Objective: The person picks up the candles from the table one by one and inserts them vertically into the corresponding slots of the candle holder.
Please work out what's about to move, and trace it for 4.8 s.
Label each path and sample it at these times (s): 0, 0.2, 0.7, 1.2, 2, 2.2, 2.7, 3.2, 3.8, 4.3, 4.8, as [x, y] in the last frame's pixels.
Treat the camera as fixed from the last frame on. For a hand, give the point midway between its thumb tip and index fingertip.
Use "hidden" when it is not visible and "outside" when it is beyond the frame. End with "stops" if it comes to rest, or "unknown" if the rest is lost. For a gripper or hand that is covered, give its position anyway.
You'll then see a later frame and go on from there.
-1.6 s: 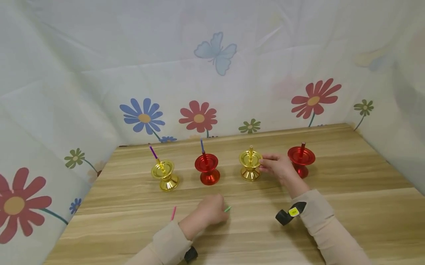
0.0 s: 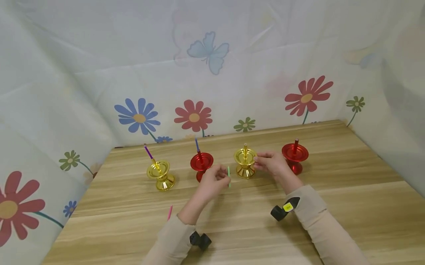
green candle: [229, 176] [232, 171] [236, 152] [242, 144] [245, 138] stops
left hand: [226, 175] [230, 169] [233, 149] [236, 138] [241, 136] [241, 136] [241, 136] [242, 138] [242, 138] [235, 138] [227, 146]
right hand: [250, 157] [250, 157] [249, 156] [249, 157] [250, 156] [250, 156] [250, 156] [250, 156] [250, 156] [255, 152] [263, 148]

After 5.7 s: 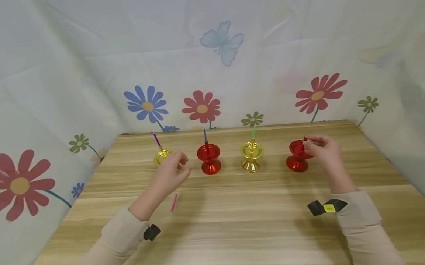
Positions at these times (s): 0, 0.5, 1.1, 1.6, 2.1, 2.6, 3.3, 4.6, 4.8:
pink candle: [174, 202] [174, 202] [174, 204] [173, 204] [173, 205] [179, 199] [185, 190] [209, 176] [211, 174]
left hand: [187, 164] [176, 179] [176, 194] [174, 194] [171, 200] [172, 199] [179, 192] [204, 178] [207, 177]
right hand: [300, 138] [305, 141] [303, 150] stops

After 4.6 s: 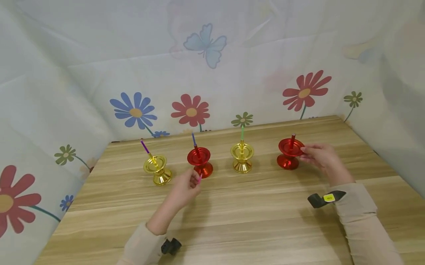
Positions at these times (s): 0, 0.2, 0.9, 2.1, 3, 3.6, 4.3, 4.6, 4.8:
pink candle: [199, 180] [202, 177] [214, 175] [244, 160] [262, 152] [272, 144] [285, 132] [292, 128] [295, 127]
left hand: [195, 182] [198, 181] [212, 176] [242, 162] [259, 153] [269, 146] [280, 132] [287, 128] [289, 127]

